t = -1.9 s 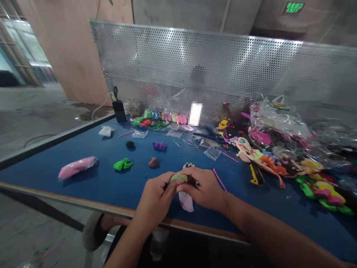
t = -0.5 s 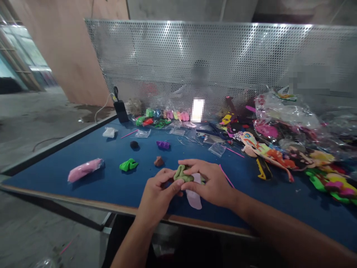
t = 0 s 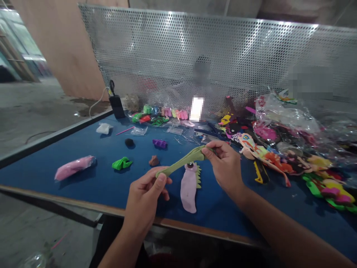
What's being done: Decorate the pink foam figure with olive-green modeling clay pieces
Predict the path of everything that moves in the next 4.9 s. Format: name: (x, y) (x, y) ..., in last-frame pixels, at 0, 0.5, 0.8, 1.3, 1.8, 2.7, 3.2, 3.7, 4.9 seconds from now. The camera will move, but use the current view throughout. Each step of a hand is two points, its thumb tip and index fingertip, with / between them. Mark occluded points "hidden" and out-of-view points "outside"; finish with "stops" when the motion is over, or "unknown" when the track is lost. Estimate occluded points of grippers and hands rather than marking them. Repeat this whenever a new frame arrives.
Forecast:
olive-green modeling clay lump: (183, 162) (174, 179) (174, 166) (180, 176) (185, 158) (179, 176) (181, 173) (171, 180) (161, 169)
left hand: (166, 174)/(171, 173) (178, 179)/(173, 167) (162, 171)/(155, 160) (180, 179)/(178, 167) (170, 177)/(169, 168) (173, 177)/(172, 166) (174, 176)/(172, 172) (175, 180)/(175, 164) (161, 173)/(163, 167)
right hand: (202, 150)/(204, 149) (180, 183)/(184, 173) (200, 149)/(202, 147) (182, 181)/(180, 172) (202, 147)/(203, 144) (181, 164)/(174, 161) (185, 171)/(184, 164) (174, 185)/(167, 174) (199, 150)/(199, 146)

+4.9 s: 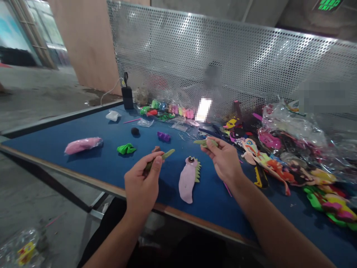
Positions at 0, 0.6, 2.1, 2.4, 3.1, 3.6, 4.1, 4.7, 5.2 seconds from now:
olive-green modeling clay lump: (163, 156) (178, 164) (175, 170) (177, 162) (179, 164) (175, 168) (179, 166) (182, 169) (205, 155)
left hand: (163, 159)/(165, 155) (172, 168)/(173, 146) (181, 175)/(178, 162) (172, 168)/(169, 162) (174, 167)/(170, 163) (183, 174)/(179, 161) (174, 165)/(173, 161) (184, 174)/(182, 157) (170, 167)/(172, 155)
right hand: (202, 143)/(202, 141) (182, 163)/(181, 155) (178, 173)/(179, 166) (196, 148)/(197, 146) (191, 156)/(192, 151) (179, 174)/(179, 161) (180, 166)/(178, 160) (193, 152)/(173, 164) (205, 142)/(202, 146)

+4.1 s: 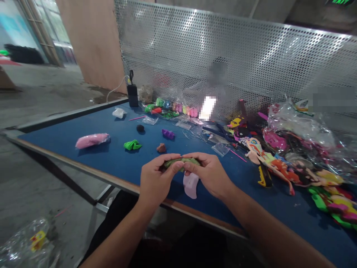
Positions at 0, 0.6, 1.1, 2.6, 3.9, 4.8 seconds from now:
olive-green modeling clay lump: (184, 162) (187, 164) (210, 152) (243, 135) (248, 141) (241, 139)
left hand: (180, 160)/(178, 157) (189, 170)/(188, 153) (176, 163)/(178, 151) (173, 164)/(180, 163) (175, 170)/(186, 178) (172, 171)/(183, 177)
right hand: (186, 162)/(184, 156) (199, 148)/(179, 159) (210, 139)/(207, 143) (247, 130)/(250, 132) (252, 125)/(250, 140) (244, 131)/(247, 131)

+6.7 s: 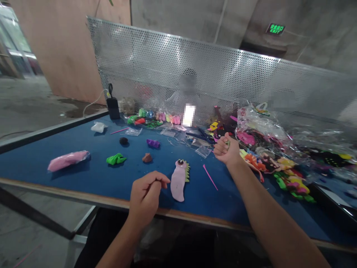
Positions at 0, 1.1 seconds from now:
olive-green modeling clay lump: (227, 145) (225, 138)
right hand: (225, 130)/(227, 142) (229, 131)/(228, 132)

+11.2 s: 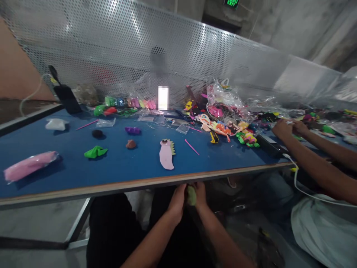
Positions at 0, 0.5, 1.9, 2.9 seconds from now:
olive-green modeling clay lump: (191, 196) (195, 213) (170, 163) (191, 160)
left hand: (186, 180)/(190, 182) (189, 185)/(198, 189) (164, 155)/(166, 154) (183, 160)/(178, 148)
right hand: (189, 176)/(190, 173) (191, 189)/(187, 187) (175, 147)/(171, 140) (199, 150)/(191, 144)

